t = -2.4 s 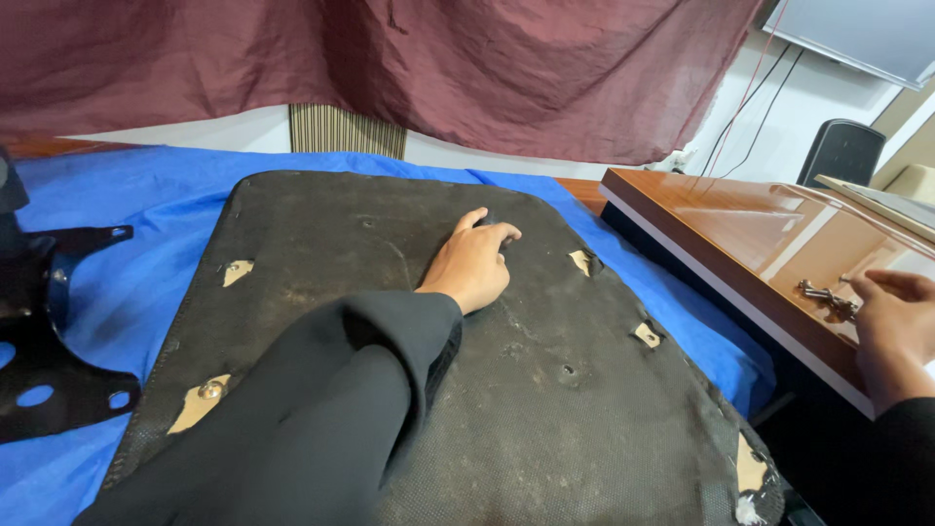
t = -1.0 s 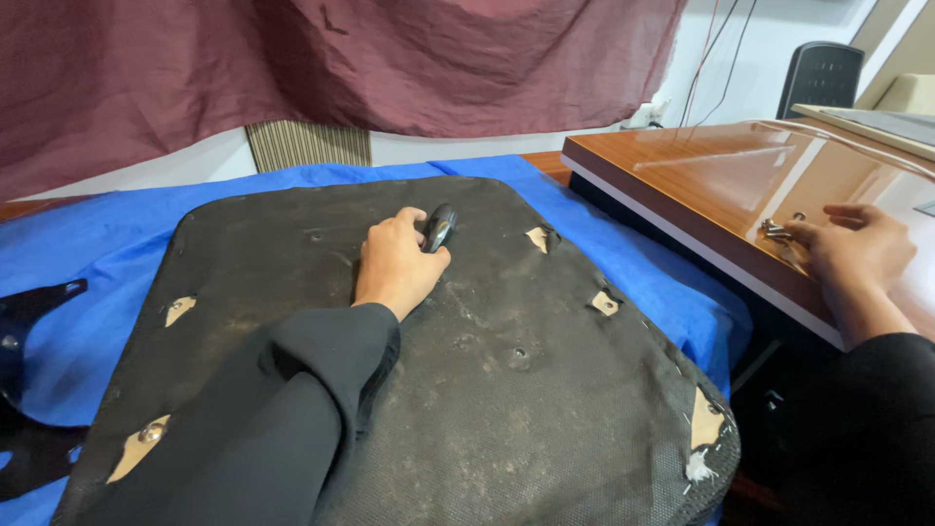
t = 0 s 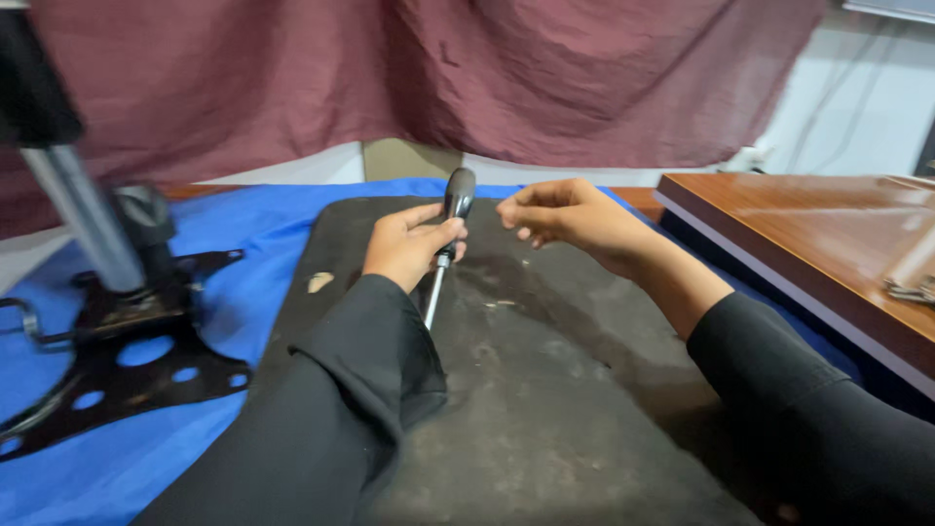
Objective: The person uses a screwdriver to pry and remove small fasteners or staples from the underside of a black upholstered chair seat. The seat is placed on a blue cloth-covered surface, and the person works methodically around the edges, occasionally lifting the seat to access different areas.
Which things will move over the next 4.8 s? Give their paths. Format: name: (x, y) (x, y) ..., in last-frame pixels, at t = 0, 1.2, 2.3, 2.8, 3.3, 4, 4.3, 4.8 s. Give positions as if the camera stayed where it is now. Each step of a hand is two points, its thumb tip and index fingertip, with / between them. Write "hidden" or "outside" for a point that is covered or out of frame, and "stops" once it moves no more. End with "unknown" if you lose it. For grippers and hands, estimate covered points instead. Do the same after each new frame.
black-handled screwdriver: (450, 234) (342, 166) (324, 171) stops
left hand: (459, 225)/(457, 208) (325, 248)/(336, 240) (331, 242)/(334, 242) (322, 241)/(334, 233) (342, 253)/(329, 237) (332, 269)/(333, 248) (335, 268)/(333, 248) (347, 272)/(333, 245)
right hand: (510, 215)/(501, 218) (344, 130)/(353, 87) (324, 102)/(312, 72) (342, 101)/(335, 76) (321, 109)/(316, 80) (338, 108)/(339, 80) (354, 101)/(340, 77) (334, 103)/(334, 77)

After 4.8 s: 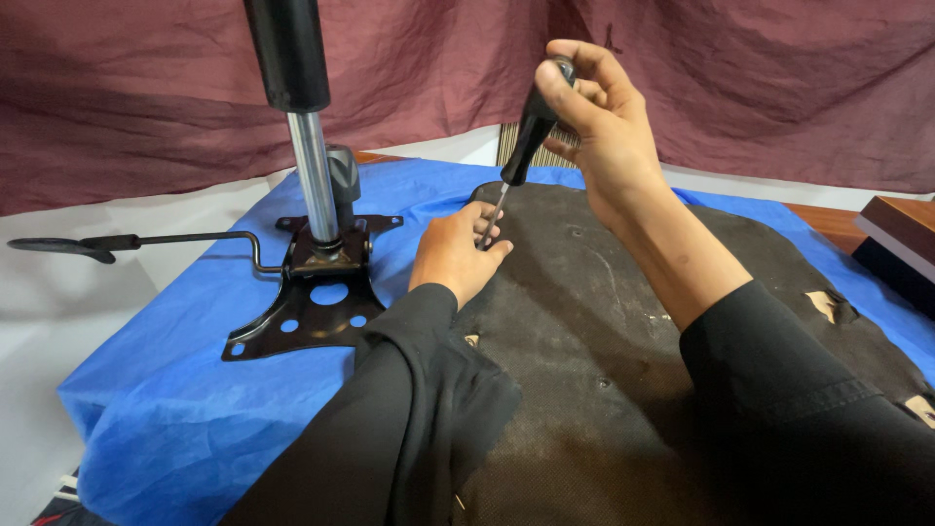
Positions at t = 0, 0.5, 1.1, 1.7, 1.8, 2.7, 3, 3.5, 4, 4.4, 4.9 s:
left hand: (508, 247)/(498, 219) (527, 235)/(496, 223) (527, 219)/(499, 218) (475, 208)/(498, 194) (475, 207)/(498, 194) (479, 210)/(498, 201) stops

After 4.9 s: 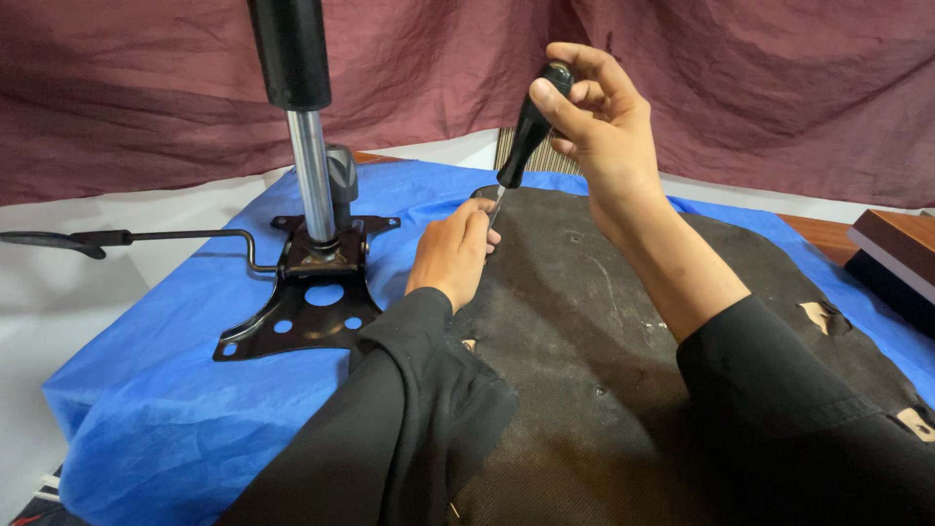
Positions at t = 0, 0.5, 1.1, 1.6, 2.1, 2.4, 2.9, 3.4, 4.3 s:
black-handled screwdriver: (522, 152) (528, 154) (523, 151) (529, 153) (523, 149) (518, 151) (599, 205) (784, 264) (900, 302)
black upholstered chair seat: (637, 358) (637, 358) (637, 358) (637, 358) (637, 358) (637, 358) (657, 358) (660, 352) (695, 367)
left hand: (479, 212)/(494, 210) (477, 211)/(495, 210) (479, 212)/(494, 211) (477, 214)/(491, 213) (475, 212)/(491, 213) (469, 215)/(487, 218) (487, 260)/(457, 242) (487, 271)/(447, 287) (503, 298)/(461, 302)
right hand: (542, 90)/(551, 52) (556, 78)/(554, 53) (549, 85)/(550, 58) (538, 93)/(555, 53) (556, 91)/(554, 50) (513, 120)/(539, 46) (576, 195)/(577, 196) (776, 241)/(813, 263) (881, 285)/(899, 300)

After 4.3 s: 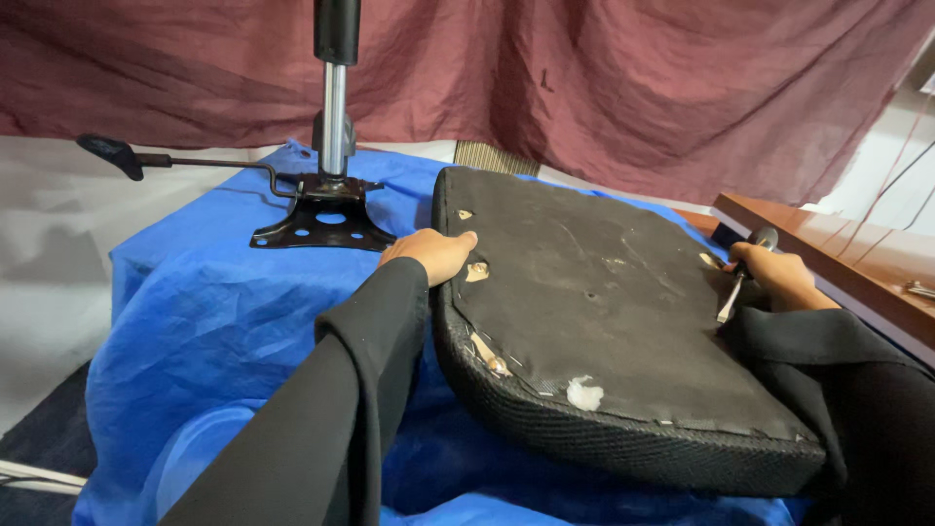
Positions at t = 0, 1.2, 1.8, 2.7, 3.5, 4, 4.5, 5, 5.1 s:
black-handled screwdriver: (747, 267) (734, 272) (484, 123) (448, 135) (422, 136) (422, 140) (423, 140) (408, 133) (415, 135)
black upholstered chair seat: (611, 304) (550, 354) (560, 350) stops
left hand: (471, 236)/(436, 250) (366, 278)/(371, 326) (380, 257)/(374, 291) (349, 245)/(349, 246) (385, 271)/(386, 251) (387, 270)/(392, 252) (386, 270)/(395, 253) (384, 259)/(398, 246) (388, 260)/(398, 246)
right hand: (733, 254)/(747, 268) (709, 275)/(725, 279) (466, 93)/(462, 108) (459, 113)/(436, 94) (411, 137)/(419, 133) (410, 136)/(420, 126) (412, 145)/(423, 152) (417, 141)/(394, 130) (420, 140)/(402, 136)

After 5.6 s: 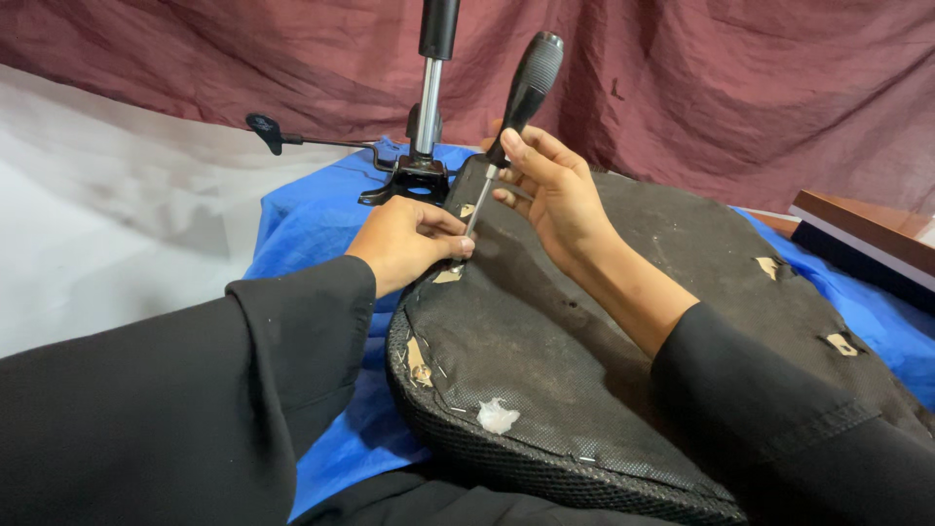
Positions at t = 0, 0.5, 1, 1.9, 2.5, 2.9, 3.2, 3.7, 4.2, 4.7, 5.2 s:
black-handled screwdriver: (505, 140) (510, 143) (512, 144) (506, 143) (513, 146) (510, 142) (502, 141) (496, 124) (507, 137) (489, 144) (459, 135)
left hand: (470, 248)/(469, 235) (475, 254)/(457, 248) (462, 264)/(464, 248) (453, 265)/(459, 251) (456, 274)/(464, 251) (451, 272)/(467, 240) (457, 274)/(455, 245) (453, 263)/(463, 239) (433, 253)/(447, 220) (405, 254)/(426, 221) (401, 266)/(418, 236)
right hand: (513, 139)/(500, 137) (520, 139)/(498, 128) (518, 137)/(495, 118) (513, 142)/(494, 122) (512, 139)/(500, 121) (510, 139)/(498, 121) (510, 138)/(496, 123) (505, 124)/(497, 86) (527, 123)/(511, 97) (519, 123)/(537, 52) (502, 68)/(501, 34)

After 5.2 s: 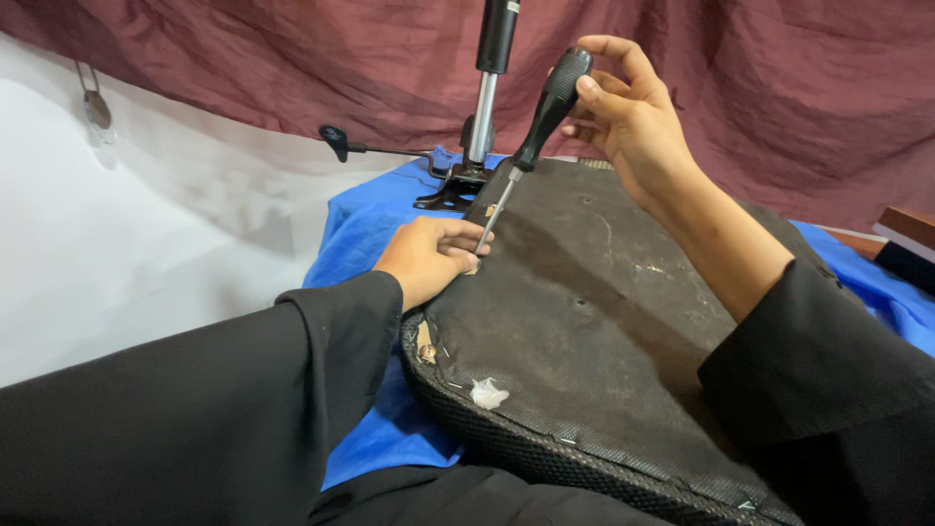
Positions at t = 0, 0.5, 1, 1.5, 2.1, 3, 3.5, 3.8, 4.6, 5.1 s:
black-handled screwdriver: (533, 143) (538, 146) (551, 159) (566, 158) (579, 176) (576, 174) (576, 167) (571, 178) stops
right hand: (580, 80)/(581, 49) (597, 75)/(584, 49) (610, 72)/(594, 64) (637, 86)/(623, 69) (666, 114)/(656, 104) (665, 109)/(657, 102) (668, 106)/(659, 98) (660, 114)/(652, 107) (633, 132)/(641, 104) (645, 128)/(646, 102)

